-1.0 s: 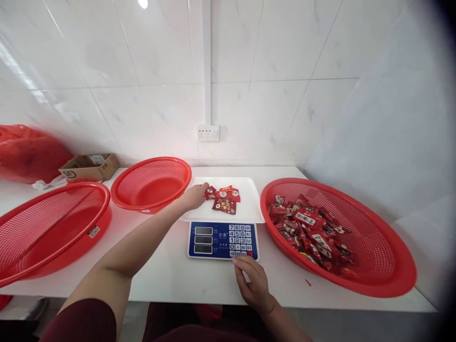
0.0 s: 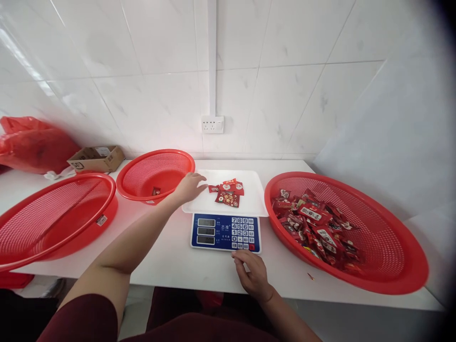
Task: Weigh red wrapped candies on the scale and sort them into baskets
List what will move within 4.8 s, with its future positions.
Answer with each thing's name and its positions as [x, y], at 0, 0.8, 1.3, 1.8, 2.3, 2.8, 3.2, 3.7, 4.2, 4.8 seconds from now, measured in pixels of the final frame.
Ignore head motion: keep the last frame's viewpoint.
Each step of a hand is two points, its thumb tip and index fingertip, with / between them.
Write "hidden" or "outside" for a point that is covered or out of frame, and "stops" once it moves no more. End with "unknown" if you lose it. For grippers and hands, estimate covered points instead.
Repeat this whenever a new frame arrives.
large dark red snack packet: [228, 199] [228, 199] [227, 197] [218, 205] [225, 219] [225, 222] [212, 204] [169, 187] [164, 185] [164, 185]
red packet with white circle: [226, 188] [226, 188] [226, 188] [226, 188] [226, 188] [226, 188] [226, 188] [226, 188] [225, 189] [219, 198]
left hand: [206, 184]/[206, 181] [179, 181]/[179, 183] [172, 196]/[172, 191] [201, 215]/[200, 203] [215, 216]/[218, 214] [210, 210]/[208, 223] [194, 194]/[190, 209] [171, 185]/[170, 191] [175, 190]/[172, 191] [196, 194]/[198, 188]
right hand: [238, 259]/[231, 255] [241, 226]/[234, 221] [227, 201]/[226, 193] [217, 210]/[215, 198] [232, 213]/[226, 219] [235, 215]/[242, 232] [236, 213]/[232, 219] [243, 212]/[238, 208] [228, 193]/[228, 188] [227, 197]/[226, 205]

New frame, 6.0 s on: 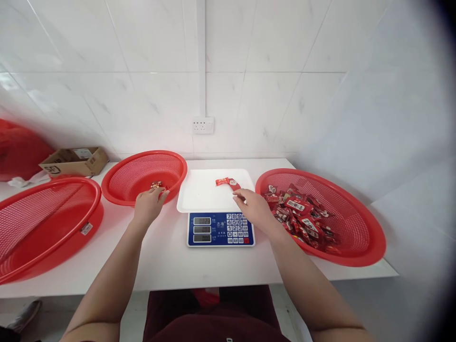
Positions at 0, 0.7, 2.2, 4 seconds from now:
left hand: [166, 191]/[165, 189] [162, 199]/[161, 195] stops
right hand: [235, 197]/[231, 195] [224, 182]/[220, 182] [229, 186]/[226, 179] [293, 224]/[283, 209]

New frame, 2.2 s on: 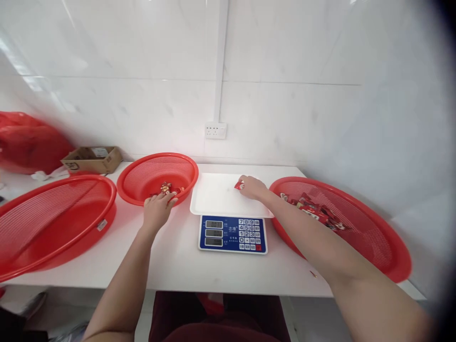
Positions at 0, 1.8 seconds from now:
right hand: [241, 190]/[238, 183] [309, 232]/[298, 216]

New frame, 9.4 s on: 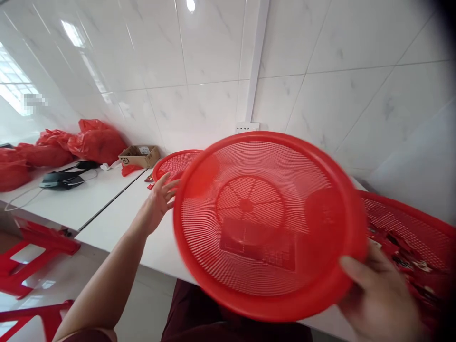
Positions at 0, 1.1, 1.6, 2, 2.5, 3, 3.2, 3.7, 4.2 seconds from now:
large red plastic basket: [267, 224] [139, 252] [188, 219] stops
red candy with white label: hidden hidden hidden hidden [397, 273] [391, 244] [376, 231] [273, 232] [257, 210]
red candy with white label: hidden hidden hidden hidden hidden [373, 226] [370, 211] [266, 211] [236, 207]
left hand: [158, 188]/[168, 173] [120, 213]/[113, 206] unknown
right hand: [336, 252]/[336, 233] [263, 285]/[252, 273] [353, 249]/[340, 234] [373, 272]/[370, 233] [397, 267]/[376, 238] [390, 238]/[375, 219] [387, 223]/[375, 205] [274, 224]/[261, 211] [260, 207]/[266, 207]

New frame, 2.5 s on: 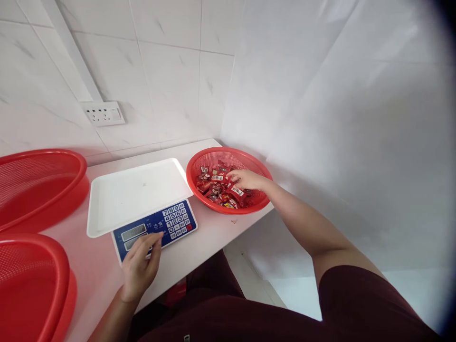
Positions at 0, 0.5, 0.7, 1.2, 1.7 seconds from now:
red candy with white label: [236, 191] [229, 177] [218, 175] [156, 220] [135, 209]
red candy with white label: hidden [221, 171] [213, 164] [144, 204] [109, 220]
left hand: [159, 241]/[165, 234] [172, 247]/[178, 242] [179, 229]/[180, 217] [145, 209]/[153, 204] [113, 223]/[117, 220]
right hand: [235, 188]/[225, 177] [227, 174]/[220, 166] [220, 167]/[214, 158] [153, 213]/[138, 207] [135, 204]/[146, 199]

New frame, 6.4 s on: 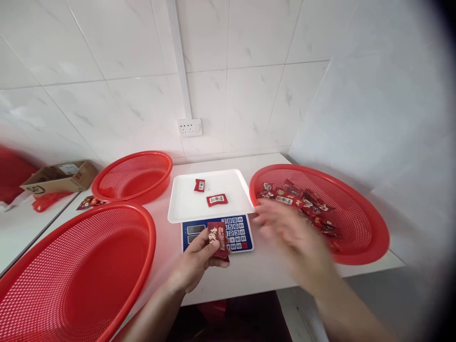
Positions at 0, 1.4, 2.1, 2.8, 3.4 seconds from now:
red candy with white lettering: [216, 235] [222, 183] stops
red candy with white lettering: [222, 253] [214, 225] [203, 198] stops
left hand: [219, 240]/[224, 231] [215, 230]/[213, 231] [202, 231]/[196, 219] [219, 251]/[217, 244] [218, 249]/[218, 245]
right hand: [262, 231]/[255, 208] [218, 218]/[226, 223] [225, 205]/[219, 197] [318, 207]/[311, 198] [320, 187]/[316, 187]

